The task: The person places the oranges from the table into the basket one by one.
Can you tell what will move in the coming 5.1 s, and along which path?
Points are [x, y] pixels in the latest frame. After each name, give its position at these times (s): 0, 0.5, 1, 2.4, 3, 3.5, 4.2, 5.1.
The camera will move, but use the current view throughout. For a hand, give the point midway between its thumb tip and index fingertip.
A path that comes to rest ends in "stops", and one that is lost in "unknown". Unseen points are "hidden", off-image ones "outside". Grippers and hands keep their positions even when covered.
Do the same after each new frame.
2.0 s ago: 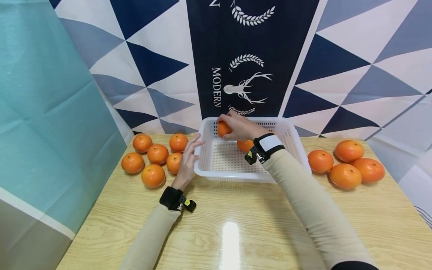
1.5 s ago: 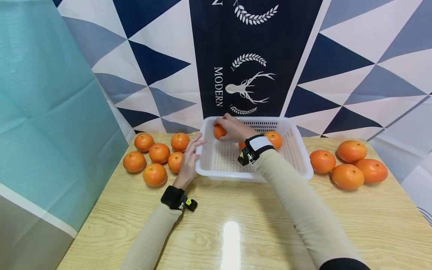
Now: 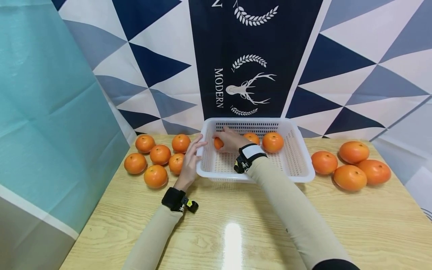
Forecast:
right hand: [222, 145] [223, 137] [229, 132] [294, 129] [322, 134] [322, 147] [320, 157] [318, 168]

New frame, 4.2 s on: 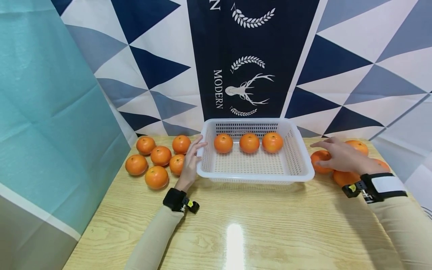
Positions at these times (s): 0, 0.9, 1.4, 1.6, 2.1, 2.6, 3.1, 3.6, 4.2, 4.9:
orange: [323, 162] [321, 161] [320, 159] [321, 157] [324, 145] [321, 135] [299, 128] [270, 128] [238, 130] [232, 145]
right hand: [319, 156] [317, 167] [317, 166] [319, 159] [322, 146] [318, 136] [298, 130] [270, 132] [239, 135] [233, 147]

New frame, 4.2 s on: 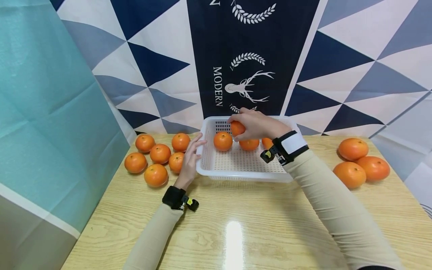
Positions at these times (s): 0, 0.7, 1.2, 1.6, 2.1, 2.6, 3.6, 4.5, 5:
orange: [238, 127] [232, 143] [234, 147] [235, 150] [234, 153] stops
right hand: [239, 133] [233, 145] [235, 150] [236, 154] [237, 157] [236, 156] [245, 143] [295, 133] [324, 133]

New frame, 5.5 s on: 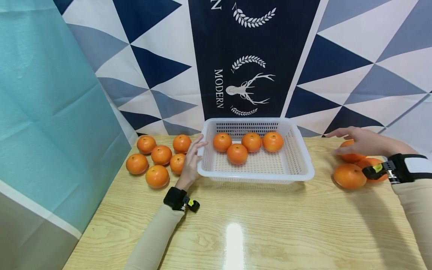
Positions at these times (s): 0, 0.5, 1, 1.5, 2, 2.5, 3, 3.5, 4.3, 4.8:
orange: [350, 176] [350, 176] [350, 176] [350, 176] [347, 176] [346, 176] [349, 162] [349, 151] [308, 139] [280, 141]
right hand: [335, 146] [347, 161] [349, 169] [344, 175] [342, 178] [341, 177] [345, 165] [343, 153] [306, 143] [282, 147]

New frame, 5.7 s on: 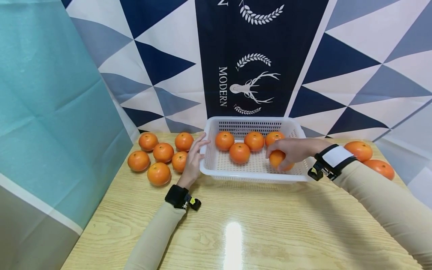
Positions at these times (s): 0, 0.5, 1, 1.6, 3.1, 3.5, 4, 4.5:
orange: [280, 160] [281, 165] [280, 166] [281, 167] [284, 168] stops
right hand: [280, 166] [283, 171] [283, 174] [282, 174] [291, 153] [309, 146] [336, 138] [349, 140]

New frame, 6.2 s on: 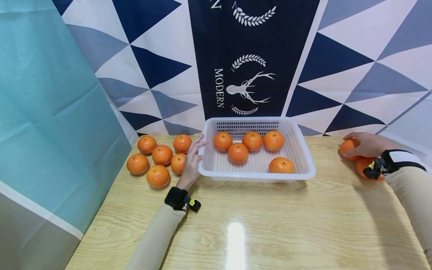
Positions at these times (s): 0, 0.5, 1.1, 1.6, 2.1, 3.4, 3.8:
orange: [352, 149] [351, 149] [350, 141] [352, 127] [343, 125] [288, 128] [279, 133]
right hand: [350, 147] [350, 148] [350, 141] [352, 127] [340, 124] [290, 131] [281, 137]

